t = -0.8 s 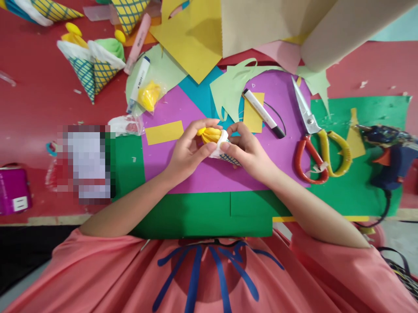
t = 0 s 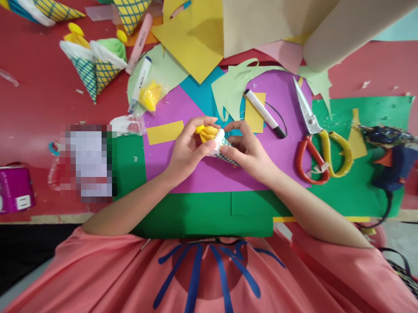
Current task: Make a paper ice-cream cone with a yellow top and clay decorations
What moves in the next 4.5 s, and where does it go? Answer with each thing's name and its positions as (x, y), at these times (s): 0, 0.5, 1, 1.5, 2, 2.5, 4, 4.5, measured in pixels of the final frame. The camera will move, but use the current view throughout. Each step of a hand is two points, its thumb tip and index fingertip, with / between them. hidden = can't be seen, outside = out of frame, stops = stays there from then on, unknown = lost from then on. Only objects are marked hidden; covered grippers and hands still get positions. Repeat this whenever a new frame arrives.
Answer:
left hand: (216, 145)/(215, 119) (214, 145)/(213, 119) (211, 147)/(205, 108) (218, 151)/(213, 116) (216, 150)/(212, 117) (213, 149)/(204, 109) (216, 150)/(212, 114) (216, 149)/(212, 115)
right hand: (217, 147)/(225, 135) (217, 147)/(224, 134) (215, 154)/(228, 130) (217, 147)/(226, 136) (218, 146)/(226, 135) (217, 148)/(225, 135) (214, 149)/(234, 144) (216, 149)/(234, 143)

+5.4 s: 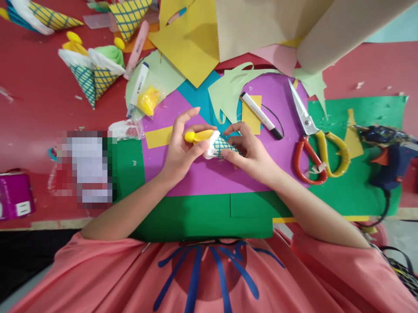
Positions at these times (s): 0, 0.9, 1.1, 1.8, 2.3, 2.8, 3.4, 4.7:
blue paper cone with yellow top and white rim: (212, 143) (218, 146) (218, 146) (213, 142) (213, 142) (213, 137) (221, 145) (212, 142)
left hand: (206, 147)/(198, 110) (215, 156)/(214, 126) (215, 155)/(214, 126) (207, 144)/(207, 119) (202, 143)/(199, 111) (207, 145)/(205, 118) (218, 154)/(223, 135) (207, 142)/(210, 123)
right hand: (218, 151)/(225, 138) (214, 152)/(229, 156) (215, 150)/(230, 156) (224, 144)/(223, 148) (227, 132)/(226, 138) (223, 145)/(226, 127) (213, 152)/(223, 145) (218, 154)/(219, 138)

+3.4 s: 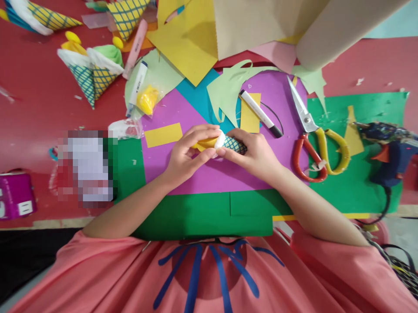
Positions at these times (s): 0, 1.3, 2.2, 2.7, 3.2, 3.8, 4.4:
blue paper cone with yellow top and white rim: (220, 143) (211, 140) (217, 145) (216, 143) (213, 139) (218, 142) (219, 142)
left hand: (217, 152)/(222, 133) (206, 140)/(209, 121) (214, 147)/(220, 132) (213, 144)/(217, 129) (203, 145)/(201, 116) (216, 152)/(212, 120) (219, 153)/(216, 126)
right hand: (212, 150)/(222, 144) (217, 152)/(218, 137) (211, 152)/(222, 148) (213, 149)/(223, 148) (222, 149)/(218, 130) (218, 155)/(220, 130) (214, 155)/(219, 131)

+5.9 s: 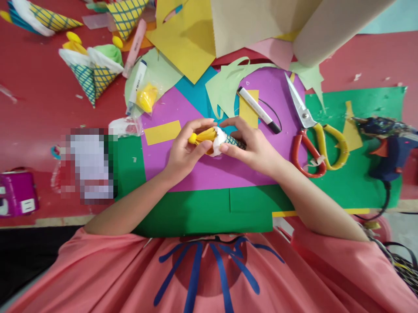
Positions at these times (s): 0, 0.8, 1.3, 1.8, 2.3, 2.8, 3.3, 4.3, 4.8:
left hand: (211, 145)/(212, 121) (207, 145)/(211, 122) (192, 131)/(191, 106) (211, 149)/(207, 139) (206, 148)/(210, 141) (206, 149)/(208, 141) (207, 148)/(207, 140) (205, 144)/(205, 137) (208, 144)/(206, 136)
right hand: (215, 147)/(219, 131) (217, 145)/(218, 128) (217, 154)/(209, 131) (207, 159)/(212, 127) (207, 161)/(211, 124) (206, 161)/(210, 124) (205, 162)/(211, 124) (206, 158)/(212, 129) (207, 158)/(214, 123)

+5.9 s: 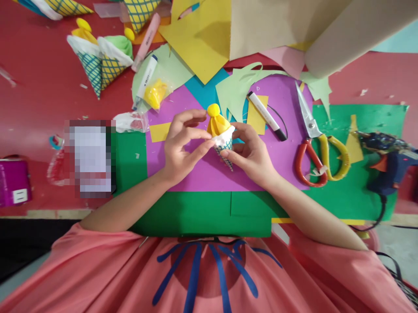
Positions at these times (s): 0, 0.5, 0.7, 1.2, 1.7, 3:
right hand: (220, 154)/(226, 128) (217, 155)/(231, 128) (218, 155)/(231, 128) (225, 149)/(218, 147) (221, 150)/(228, 135) (224, 147)/(224, 126)

